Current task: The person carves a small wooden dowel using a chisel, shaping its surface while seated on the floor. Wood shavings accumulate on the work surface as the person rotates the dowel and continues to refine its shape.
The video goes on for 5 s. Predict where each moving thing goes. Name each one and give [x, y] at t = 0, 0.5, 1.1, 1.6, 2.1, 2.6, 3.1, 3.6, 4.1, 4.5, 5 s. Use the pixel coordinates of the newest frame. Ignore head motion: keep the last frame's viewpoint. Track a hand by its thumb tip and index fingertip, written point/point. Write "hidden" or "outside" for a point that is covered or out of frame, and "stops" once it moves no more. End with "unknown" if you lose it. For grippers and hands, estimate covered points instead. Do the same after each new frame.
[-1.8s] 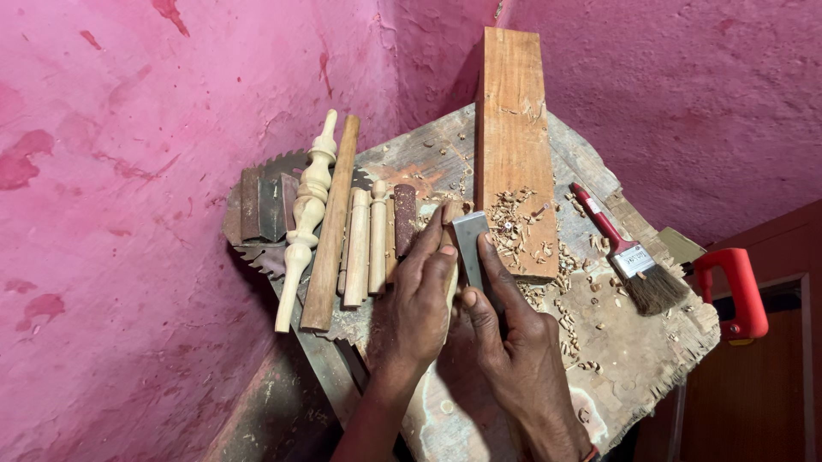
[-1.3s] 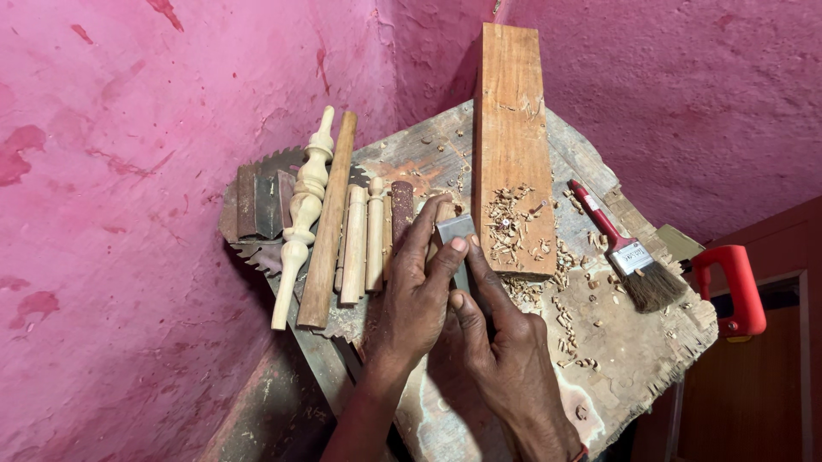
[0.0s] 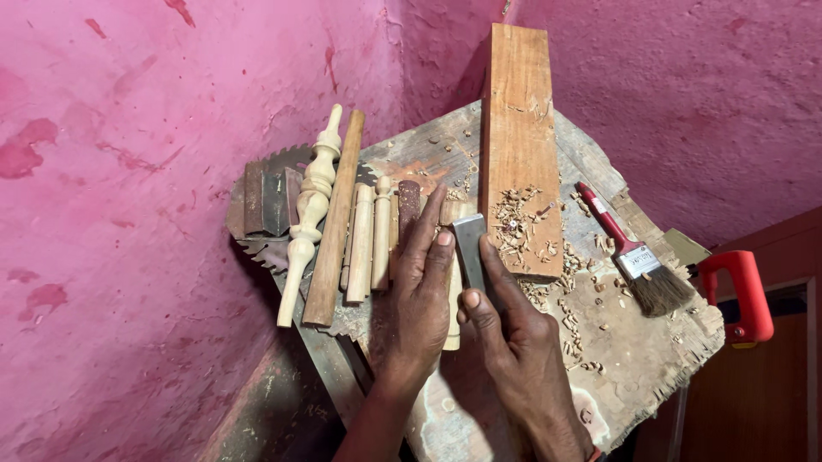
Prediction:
short grooved wooden dowel: [453, 275] [446, 271] [442, 259] [439, 259] [447, 260] [446, 258] [444, 257] [441, 258] [457, 264] [462, 264] [504, 283]
steel chisel with wooden handle: [473, 266] [466, 268] [469, 275] [469, 277] [476, 278] [478, 269] [478, 269] [475, 273] [489, 274] [491, 275] [573, 228]
left hand: [445, 232]/[440, 186] [435, 228]/[435, 182] [470, 239]/[441, 191] [469, 239]/[445, 204] [479, 239]/[445, 193] [463, 246]/[444, 191] [473, 253]/[446, 189] [479, 248]/[447, 186] [491, 245]/[461, 199] [490, 257]/[460, 218] [510, 257]/[499, 223]
right hand: [472, 299]/[487, 243] [462, 304]/[480, 243] [467, 301]/[482, 247] [471, 316]/[484, 250] [480, 314]/[493, 253] [472, 299]/[491, 241] [474, 298]/[489, 243] [471, 298]/[485, 246] [484, 294]/[501, 244] [487, 295]/[505, 242] [563, 252]/[576, 225]

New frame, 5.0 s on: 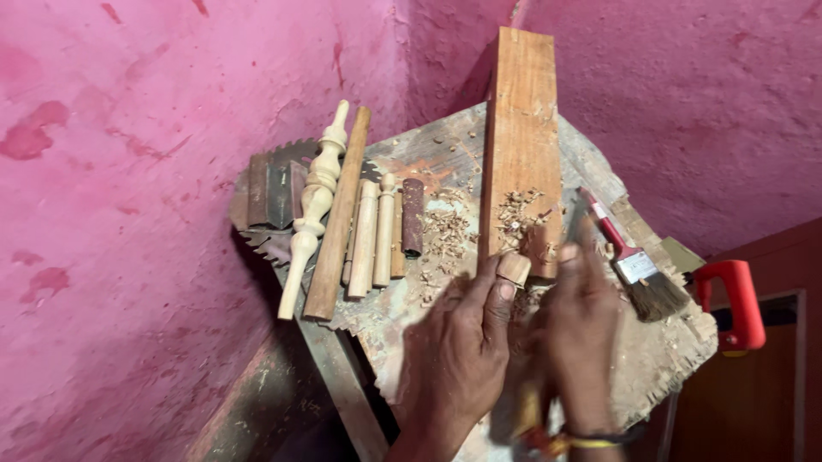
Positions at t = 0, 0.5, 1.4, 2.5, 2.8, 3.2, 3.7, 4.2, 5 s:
short grooved wooden dowel: [506, 282] [450, 272] [466, 264] [454, 274] [459, 270] [466, 269] [508, 303] [453, 278] [452, 276]
steel chisel with wooden handle: [574, 231] [471, 266] [483, 271] [470, 271] [472, 270] [479, 270] [569, 228] [472, 268] [467, 273]
left hand: [514, 256]/[503, 223] [443, 237]/[454, 213] [463, 235]/[464, 197] [451, 229]/[445, 188] [454, 231]/[452, 190] [462, 235]/[456, 193] [498, 281]/[499, 235] [442, 242]/[448, 214] [445, 241]/[446, 209]
right hand: [564, 255]/[577, 229] [467, 297]/[485, 250] [480, 294]/[498, 255] [468, 297]/[481, 255] [470, 293]/[484, 253] [478, 294]/[492, 256] [556, 250]/[564, 221] [472, 293]/[481, 252] [466, 300]/[475, 258]

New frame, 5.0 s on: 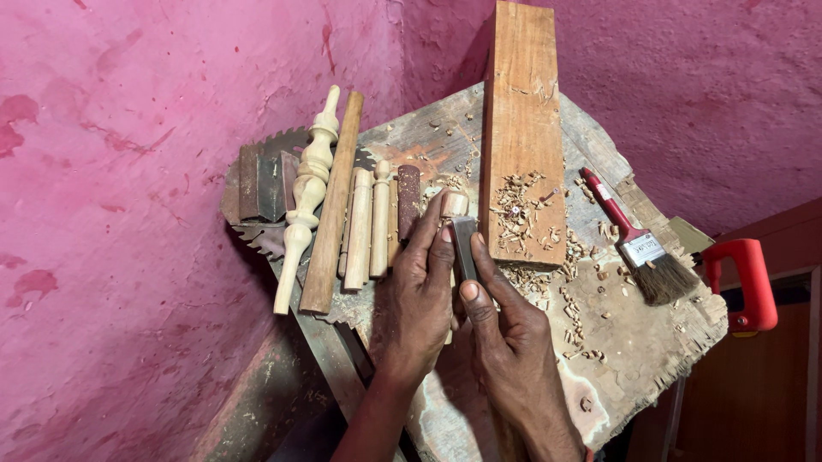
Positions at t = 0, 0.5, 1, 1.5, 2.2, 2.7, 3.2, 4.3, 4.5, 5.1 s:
short grooved wooden dowel: [452, 266] [460, 261] [463, 264] [509, 282] [451, 265] [450, 267] [453, 266] [455, 269] [461, 269] [464, 268]
steel chisel with wooden handle: [467, 263] [472, 261] [476, 259] [545, 224] [472, 258] [468, 261] [465, 264] [468, 266] [472, 263] [479, 261]
left hand: [444, 230]/[444, 197] [454, 229]/[447, 196] [452, 243]/[450, 214] [504, 280]/[502, 239] [441, 224]/[444, 190] [441, 225]/[444, 192] [442, 231]/[439, 199] [448, 231]/[439, 197] [453, 234]/[444, 198] [452, 246]/[443, 212]
right hand: [467, 291]/[476, 246] [470, 285]/[480, 249] [476, 282]/[487, 244] [542, 242]/[522, 258] [475, 288]/[486, 238] [470, 291]/[479, 243] [464, 288]/[474, 243] [468, 288]/[476, 245] [470, 286]/[482, 246] [481, 290]/[494, 249]

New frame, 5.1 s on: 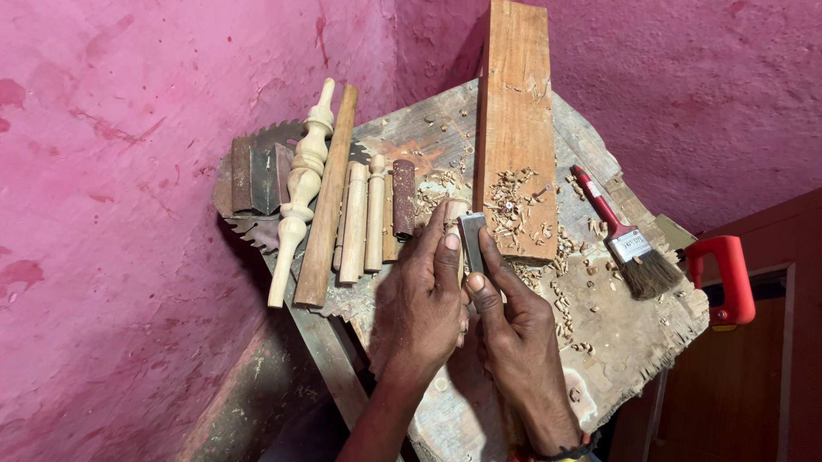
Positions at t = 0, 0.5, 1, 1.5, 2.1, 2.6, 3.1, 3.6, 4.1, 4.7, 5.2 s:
short grooved wooden dowel: [460, 263] [457, 264] [435, 266] [445, 255] [448, 255] [445, 253] stops
steel chisel with wooden handle: [474, 257] [471, 255] [516, 252] [512, 249] [509, 248] [512, 250] [519, 250] [521, 250] [515, 251] [514, 251] [495, 242]
left hand: [449, 241]/[440, 208] [449, 249]/[434, 208] [438, 228]/[458, 230] [490, 267]/[481, 232] [499, 280]/[487, 231] [500, 278]/[480, 233] [492, 278]/[476, 230] [492, 278]/[478, 230] [487, 276]/[478, 229] [491, 277]/[477, 230] [434, 217]/[458, 206]
right hand: [476, 285]/[489, 245] [473, 281]/[473, 243] [522, 281]/[521, 228] [510, 280]/[511, 219] [513, 278]/[513, 223] [506, 273]/[520, 218] [502, 274]/[529, 217] [496, 273]/[531, 217] [498, 275]/[520, 221] [496, 277]/[521, 219] [493, 272]/[503, 213]

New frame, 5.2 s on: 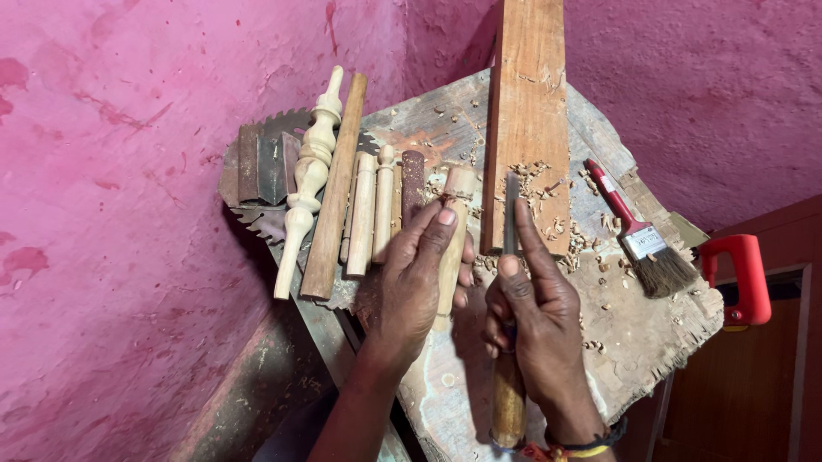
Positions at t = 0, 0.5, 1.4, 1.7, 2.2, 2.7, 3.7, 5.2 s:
short grooved wooden dowel: [452, 246] [444, 247] [470, 247] [472, 249] [501, 258] [450, 253] [467, 254] [483, 242]
steel chisel with wooden handle: [510, 236] [466, 245] [482, 247] [486, 246] [556, 219] [471, 244] [478, 247] [552, 228]
left hand: [448, 209]/[472, 198] [443, 207]/[439, 160] [467, 216]/[459, 176] [468, 221]/[461, 181] [498, 234]/[500, 187] [438, 207]/[441, 194] [461, 218]/[456, 178] [477, 241]/[468, 206]
right hand: [507, 267]/[518, 207] [464, 283]/[473, 227] [479, 276]/[492, 228] [485, 275]/[497, 227] [549, 234]/[525, 237] [470, 277]/[479, 227] [474, 274]/[486, 228] [559, 243]/[551, 207]

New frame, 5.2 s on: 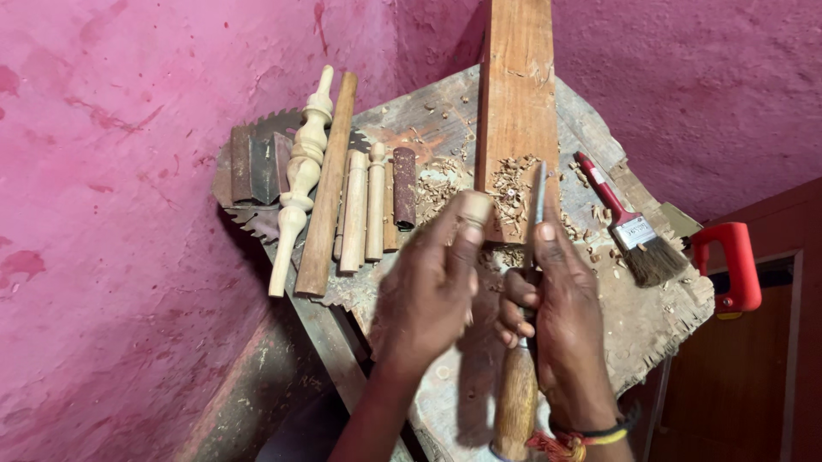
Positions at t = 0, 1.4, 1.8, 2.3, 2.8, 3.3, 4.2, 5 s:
short grooved wooden dowel: [470, 237] [458, 255] [459, 250] [464, 265] [437, 257] [447, 262] [463, 261] [452, 261]
steel chisel with wooden handle: [536, 221] [469, 241] [471, 239] [570, 191] [453, 244] [463, 245] [501, 228] [467, 242]
left hand: [464, 236]/[455, 202] [447, 223]/[442, 187] [451, 229]/[438, 188] [452, 243]/[446, 203] [429, 211]/[428, 167] [440, 215]/[442, 178] [458, 222]/[459, 191] [441, 221]/[444, 190]
right hand: [543, 235]/[535, 201] [467, 265]/[481, 222] [473, 265]/[482, 223] [563, 211]/[577, 171] [449, 265]/[458, 215] [460, 267]/[470, 223] [503, 258]/[507, 215] [469, 271]/[476, 229]

